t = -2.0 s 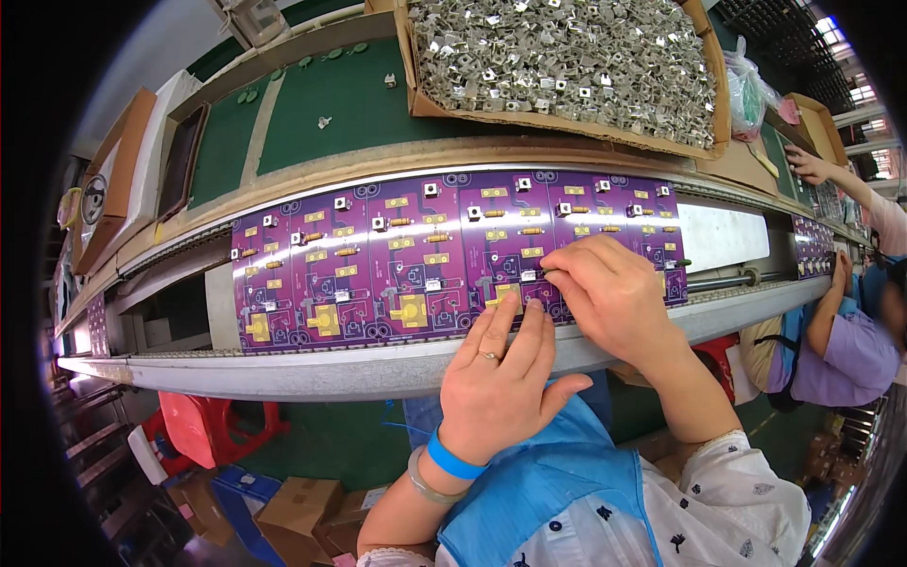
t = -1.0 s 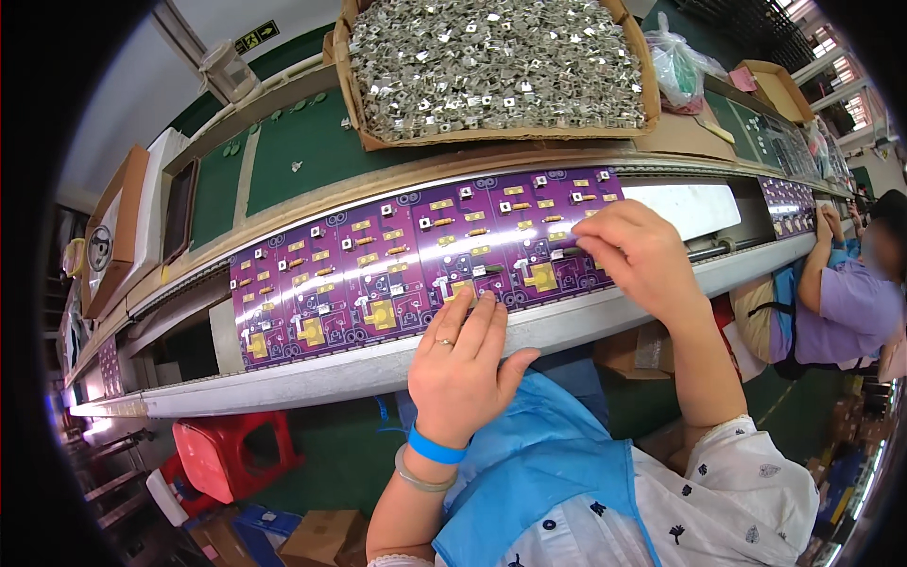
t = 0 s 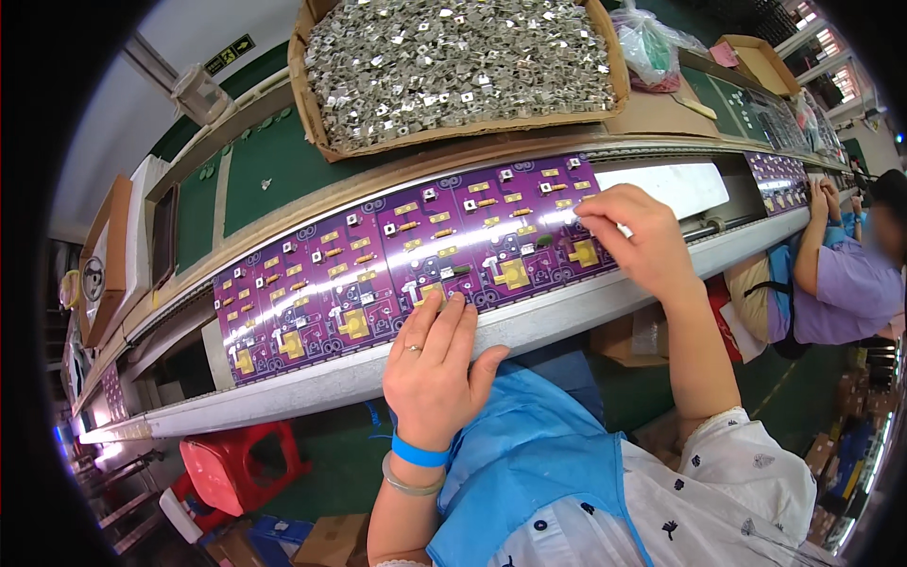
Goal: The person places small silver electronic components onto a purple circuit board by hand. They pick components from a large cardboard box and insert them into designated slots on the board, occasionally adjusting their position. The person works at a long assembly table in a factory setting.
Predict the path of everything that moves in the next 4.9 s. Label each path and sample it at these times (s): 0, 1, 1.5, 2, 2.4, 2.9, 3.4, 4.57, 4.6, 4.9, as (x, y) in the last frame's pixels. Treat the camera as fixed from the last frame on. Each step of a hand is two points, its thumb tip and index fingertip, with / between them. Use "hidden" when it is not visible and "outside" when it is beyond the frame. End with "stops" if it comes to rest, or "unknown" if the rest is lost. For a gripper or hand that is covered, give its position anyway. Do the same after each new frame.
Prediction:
right hand: (587, 223)/(582, 211) (612, 219)/(607, 204) (483, 270)/(474, 258) (483, 262)/(477, 248) (619, 177)/(614, 167) (621, 169)/(588, 222) (612, 173)/(584, 226) (605, 176)/(577, 221) (604, 176)/(576, 221) (591, 180)/(565, 221)

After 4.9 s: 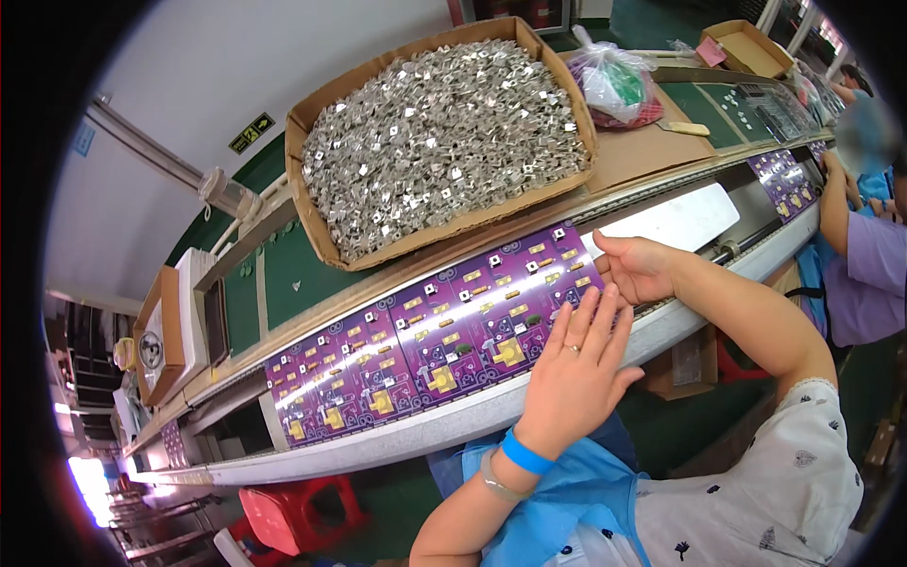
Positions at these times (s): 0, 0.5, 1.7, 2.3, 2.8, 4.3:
purple circuit board: (496, 312) (511, 304) (504, 306) (511, 302) (513, 303) (505, 304)
left hand: (636, 372)/(625, 308) (552, 361)/(527, 318) (553, 364)/(529, 317) (544, 359)/(525, 316) unknown
right hand: (589, 235)/(570, 280) (551, 262)/(526, 296) (549, 259)/(527, 299) (547, 259)/(526, 295) stops

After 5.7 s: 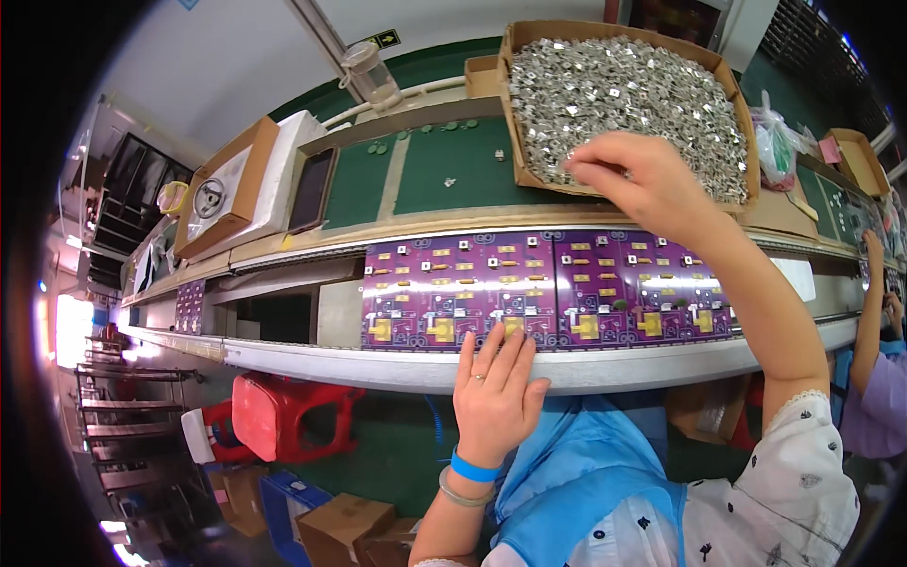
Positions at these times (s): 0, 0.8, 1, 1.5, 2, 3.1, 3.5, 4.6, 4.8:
green disc component: (471, 123) (453, 125) (474, 150) (564, 273) (547, 304) stops
green disc component: (451, 126) (451, 126) (451, 126) (451, 126) (451, 126) (451, 126) (451, 126) (444, 121) (456, 159)
left hand: (542, 372)/(532, 343) (558, 375)/(541, 345) (560, 375)/(545, 342) (556, 370)/(536, 341) (567, 372)/(552, 339) (568, 369)/(556, 339) stops
right hand: (582, 172)/(573, 162) (464, 122)/(466, 118) (427, 149)/(429, 150) (572, 281)/(561, 266) (566, 308)/(557, 298) (561, 311)/(554, 302) (564, 311)/(558, 299) (454, 128)/(457, 126) (421, 179)/(419, 181)

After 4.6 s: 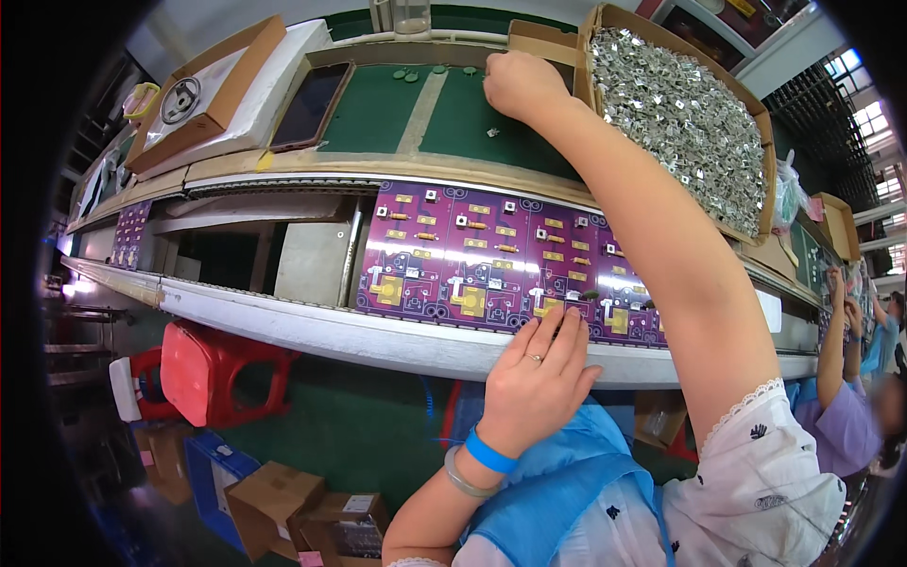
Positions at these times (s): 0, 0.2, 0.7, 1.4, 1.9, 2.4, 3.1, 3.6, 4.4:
green disc component: (489, 71) (501, 112) (538, 280) (506, 283) (503, 283) (501, 282) (514, 287) (514, 287) hidden
green disc component: (469, 69) (469, 69) (469, 69) (469, 69) (469, 69) (469, 69) (466, 73) (455, 124) (430, 276)
left hand: (592, 365)/(583, 326) (588, 365)/(583, 326) (566, 356)/(547, 320) (564, 355)/(548, 320) (568, 357)/(550, 324) (569, 355)/(553, 320) (569, 359)/(557, 324) (552, 367)/(540, 328) (481, 337)/(455, 306)
right hand: (494, 81)/(493, 81) (474, 120)/(463, 122) (549, 283)/(539, 269) (521, 286)/(515, 276) (516, 281)/(515, 270) (516, 275)/(518, 264) (478, 78)/(468, 72) (438, 177)/(434, 163) (450, 273)/(443, 261)

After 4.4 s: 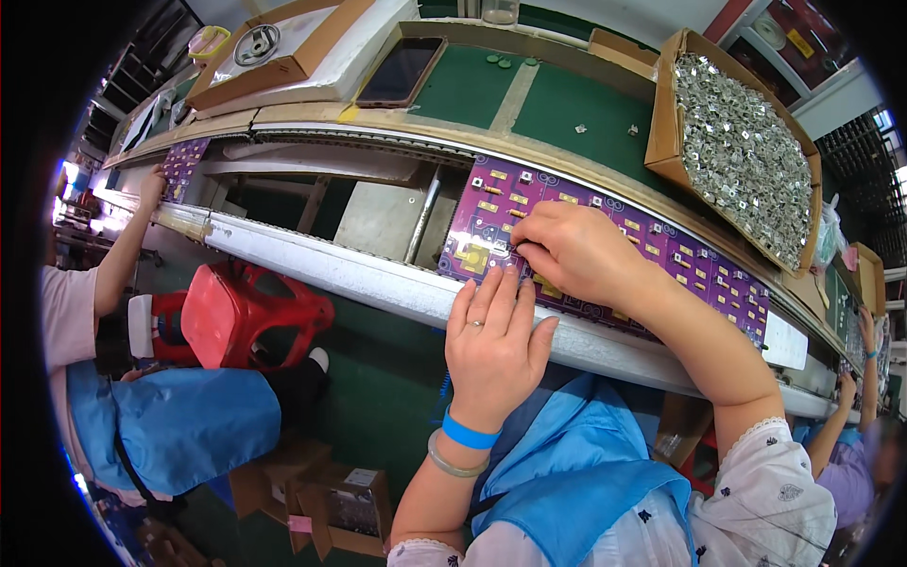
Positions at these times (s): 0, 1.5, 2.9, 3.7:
purple circuit board: (711, 281) (711, 281) (742, 320) (731, 323)
purple circuit board: (553, 234) (553, 234) (567, 239) (573, 237)
right hand: (528, 250)/(522, 239) (531, 249)/(531, 241) (613, 412)/(615, 404) (492, 316)/(499, 307)

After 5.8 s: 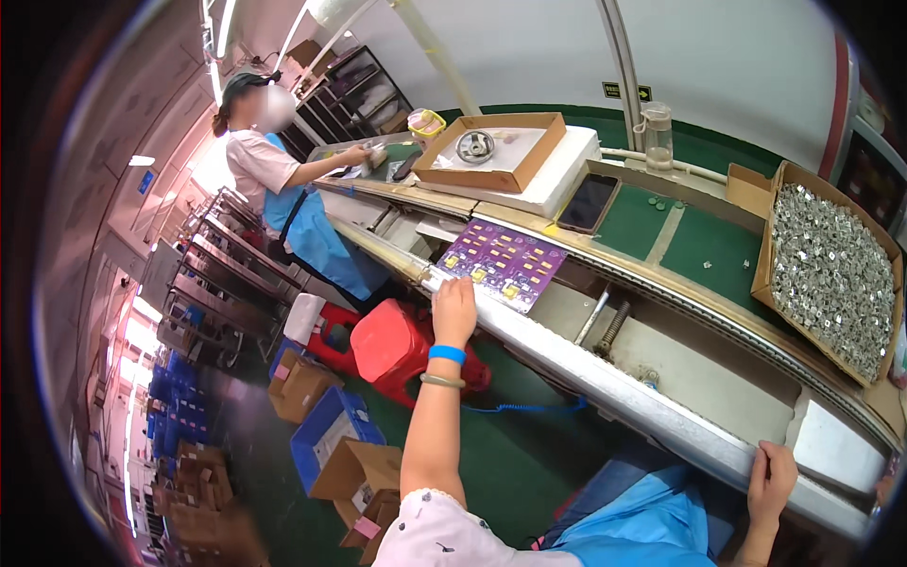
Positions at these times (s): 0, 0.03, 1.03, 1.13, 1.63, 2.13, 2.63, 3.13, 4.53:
purple circuit board: (502, 264) (504, 261) (711, 369) (732, 384) (768, 410) stops
small silver metal component: hidden hidden hidden hidden hidden (841, 328) (863, 336) (815, 386) (822, 369)
small silver metal component: hidden hidden hidden hidden hidden hidden (838, 328) (829, 312) (800, 338)
left hand: (473, 281)/(471, 279) (472, 277)/(468, 277) (684, 430)/(677, 402) (703, 449)/(703, 418) (815, 343)/(819, 333) (827, 332)/(828, 319) (835, 333)/(834, 321) (827, 316)/(831, 306) (801, 342)/(803, 327)
right hand: (763, 455)/(764, 450) (764, 454)/(764, 450) (771, 459)/(774, 453) (794, 451)/(793, 448) (854, 354)/(854, 346) (847, 327)/(847, 326) (867, 336)/(866, 332) (817, 397)/(818, 385) (822, 378)/(822, 364)

